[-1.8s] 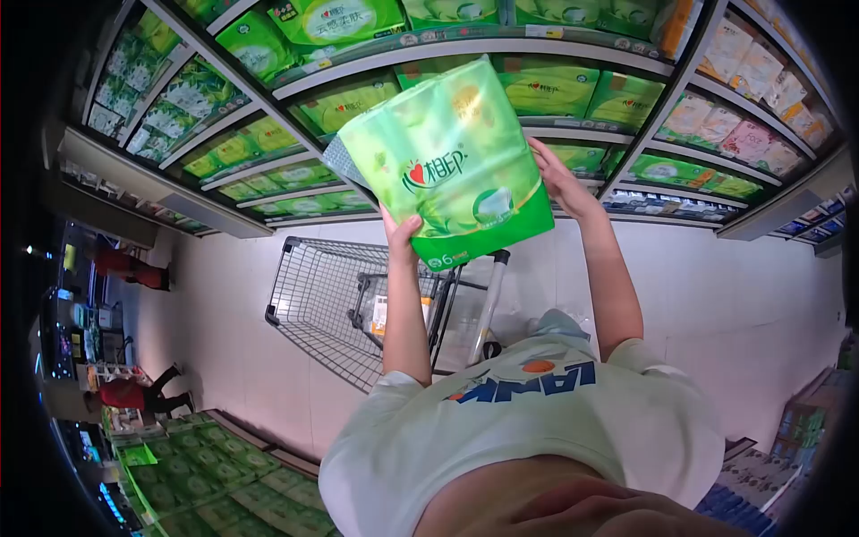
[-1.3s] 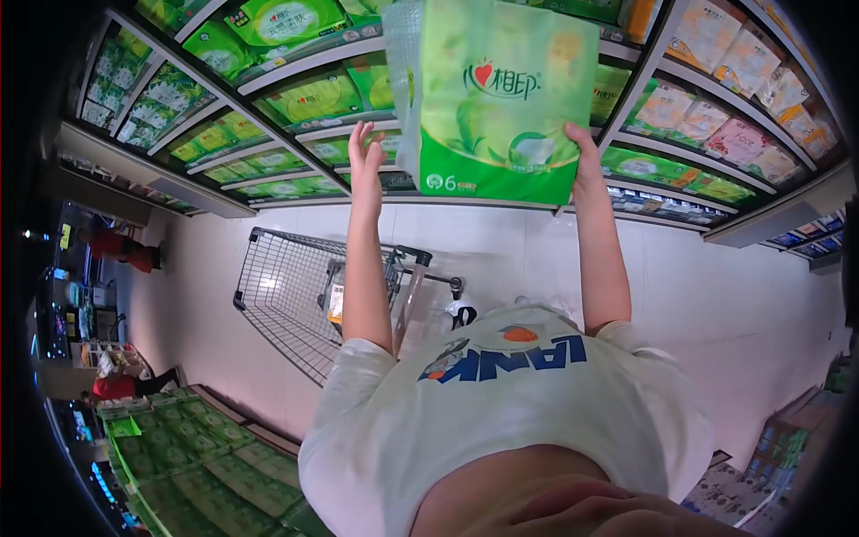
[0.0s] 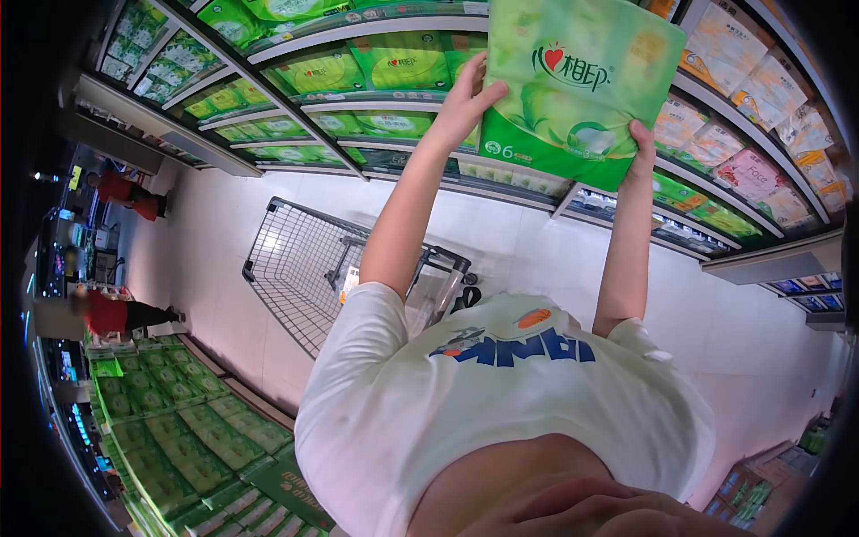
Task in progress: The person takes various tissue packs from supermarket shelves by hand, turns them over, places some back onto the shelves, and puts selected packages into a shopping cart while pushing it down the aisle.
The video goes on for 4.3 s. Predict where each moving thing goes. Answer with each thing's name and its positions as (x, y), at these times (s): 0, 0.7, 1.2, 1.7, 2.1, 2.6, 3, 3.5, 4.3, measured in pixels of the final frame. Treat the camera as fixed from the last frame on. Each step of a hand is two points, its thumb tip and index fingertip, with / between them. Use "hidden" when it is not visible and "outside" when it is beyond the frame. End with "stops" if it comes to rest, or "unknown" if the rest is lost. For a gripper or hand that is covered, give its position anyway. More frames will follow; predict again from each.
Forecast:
green tissue multipack: (577, 87) (594, 108) (609, 8) (603, 5) outside outside stops
wire shopping cart: (336, 273) (336, 273) (336, 273) (336, 273) (336, 273) (336, 273) (336, 273) (303, 265) (294, 248)
white and orange Face tissue pack: (350, 283) (350, 283) (350, 283) (350, 283) (350, 283) (350, 283) (350, 283) (360, 296) (364, 302)
left hand: (508, 87)/(488, 53) (540, 137)/(528, 86) outside outside outside outside (334, 226)/(323, 233) (354, 297)/(350, 306) (364, 302)/(378, 307)
right hand: (630, 123)/(625, 94) (601, 158)/(612, 133) (642, 16)/outside (637, 7)/outside outside outside (582, 37)/(590, 14) (411, 279)/(404, 260) (398, 267)/(394, 253)

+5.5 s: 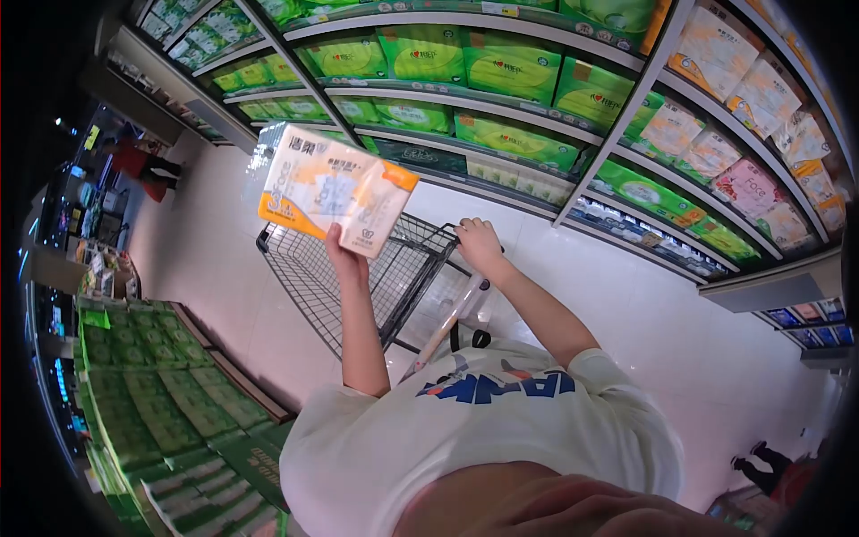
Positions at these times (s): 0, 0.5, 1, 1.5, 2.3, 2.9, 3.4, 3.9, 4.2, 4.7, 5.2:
wire shopping cart: (369, 279) (437, 294) (504, 288) (573, 256) (670, 293) (677, 266) stops
white and orange Face tissue pack: (336, 191) (736, 292) (774, 272) (796, 229) (810, 307) (839, 293) (836, 265) (845, 241) (840, 228) (844, 239) (837, 211)
left hand: (331, 226)/(339, 210) (584, 268)/(591, 227) (672, 243)/(679, 220) (733, 209)/(733, 195) (779, 299)/(773, 295) (821, 283)/(817, 254) (833, 252)/(826, 230) (835, 247)/(838, 232) unknown
right hand: (460, 251)/(460, 240) (548, 290)/(554, 267) (616, 280)/(618, 262) (666, 276)/(664, 271) (731, 320)/(728, 309) (823, 276)/(816, 263) (838, 263)/(837, 251) unknown

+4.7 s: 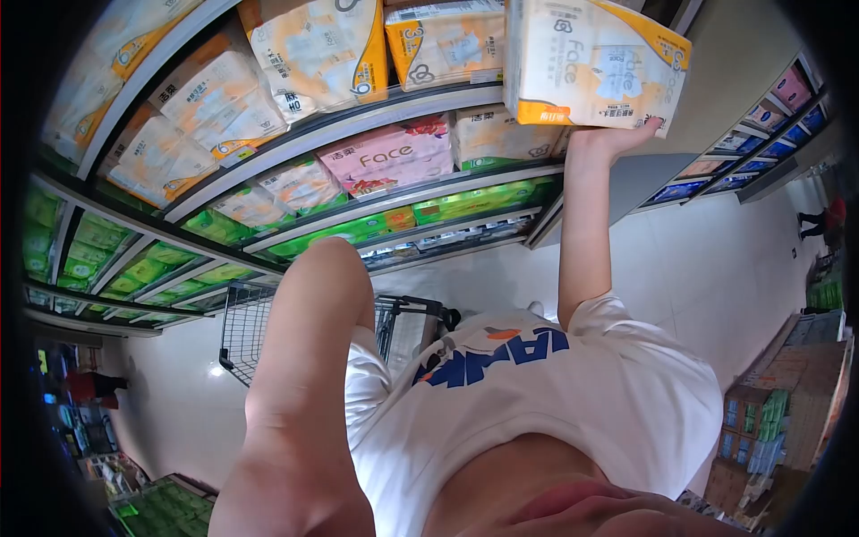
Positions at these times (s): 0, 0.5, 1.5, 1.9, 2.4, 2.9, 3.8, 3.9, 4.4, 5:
wire shopping cart: (255, 333) (255, 333) (255, 333) (255, 333) (255, 333) (255, 333) (496, 407) (532, 414) (693, 460) (751, 408)
white and orange Face tissue pack: (597, 64) (518, 38) (515, 2) (487, 1) (454, 10) outside hidden hidden hidden hidden
right hand: (660, 119)/(639, 80) (598, 69)/(570, 37) (537, 31)/(559, 31) (524, 28)/(555, 24) outside (533, 80)/(530, 63) (588, 341)/(584, 341) (580, 357)/(569, 352) (619, 360)/(617, 359) (679, 355)/(679, 354)

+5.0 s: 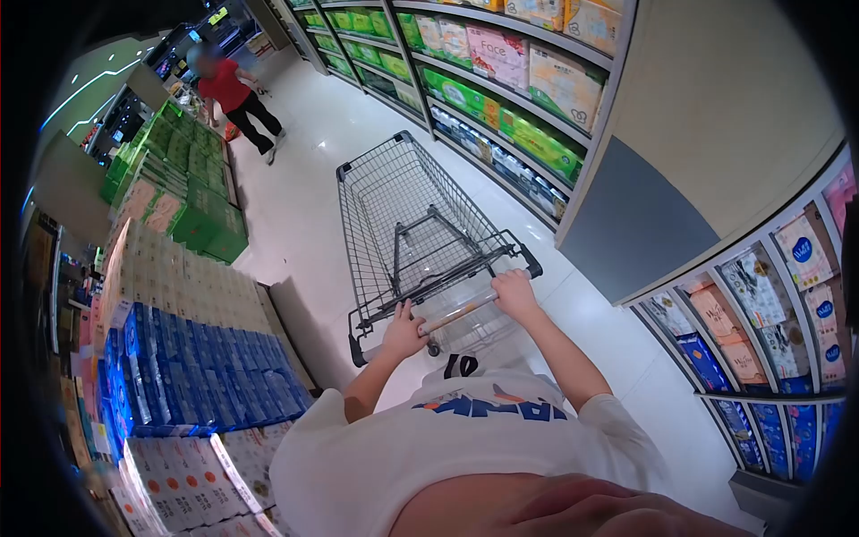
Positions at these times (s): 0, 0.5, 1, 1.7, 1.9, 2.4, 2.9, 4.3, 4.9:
wire shopping cart: (416, 235) (500, 299) (580, 371) (681, 498) (683, 491) (702, 523) (711, 534) outside outside
left hand: (427, 336)/(423, 322) (495, 388)/(483, 385) (566, 431)/(555, 427) (647, 504)/(634, 506) (642, 514)/(634, 516) outside (705, 505)/(698, 503) outside outside
right hand: (498, 296)/(498, 290) (592, 377)/(595, 354) (629, 527)/(627, 528) (698, 483)/(703, 478) (693, 486)/(693, 483) (705, 512)/(708, 511) (717, 527)/(720, 524) unknown

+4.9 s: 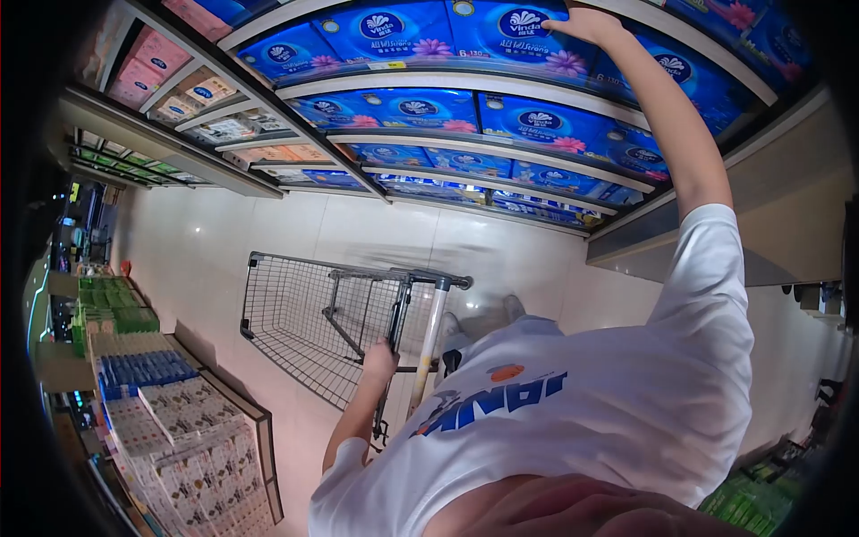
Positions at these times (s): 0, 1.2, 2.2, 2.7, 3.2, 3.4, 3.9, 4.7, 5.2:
wire shopping cart: (336, 326) (350, 331) (308, 448) stops
blue Vinda tissue multipack: (521, 35) (496, 19) (419, 178) (384, 151) (381, 98) (433, 98) (365, 155) (309, 186) (292, 240)
left hand: (392, 352)/(383, 345) (418, 359)/(410, 351) (333, 241)/(344, 195) (345, 278)/(345, 192) (264, 306)/(235, 248) (218, 308)/(222, 245) (243, 298)/(255, 237) (232, 328)/(244, 289) (252, 258)/(308, 168)
right hand: (550, 25)/(567, 5) (551, 58)/outside (495, 119)/(472, 81) (610, 120)/(512, 99) (559, 139)/(514, 67) (588, 166)/(555, 81) (545, 159)/(513, 91) (447, 157)/(428, 135) (328, 384)/(293, 341)

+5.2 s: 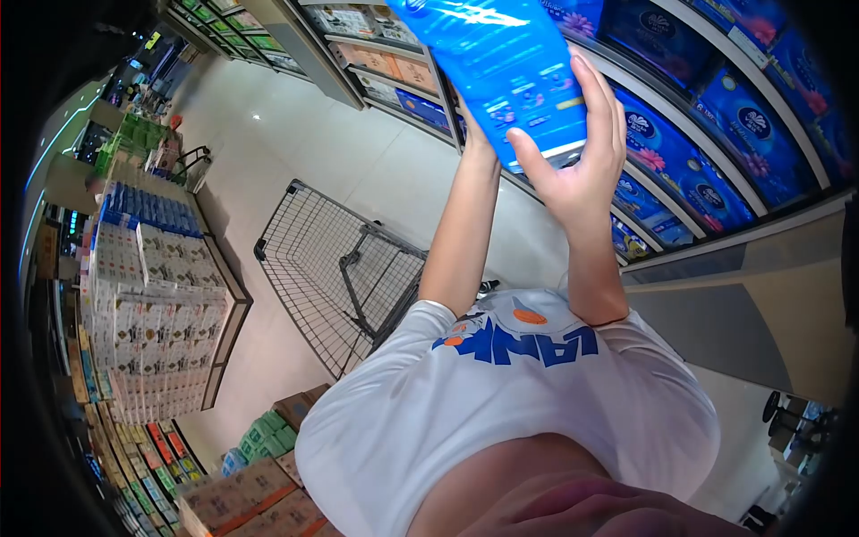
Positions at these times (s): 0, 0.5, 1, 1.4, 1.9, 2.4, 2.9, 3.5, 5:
wire shopping cart: (342, 271) (342, 271) (342, 271) (342, 271) (301, 332) (303, 327) (333, 292) (384, 250) (416, 232)
blue Vinda tissue multipack: (499, 67) (541, 82) (541, 95) (565, 93) (595, 81) (580, 73) (586, 65) (604, 69) (592, 46)
left hand: (464, 61)/(517, 45) (480, 71)/(526, 62) (477, 71)/(518, 65) (563, 129)/(532, 79) (339, 283)/(311, 295) (367, 309)/(365, 308) (420, 245)/(402, 244) (464, 262)/(458, 270) (437, 81)/(482, 48)

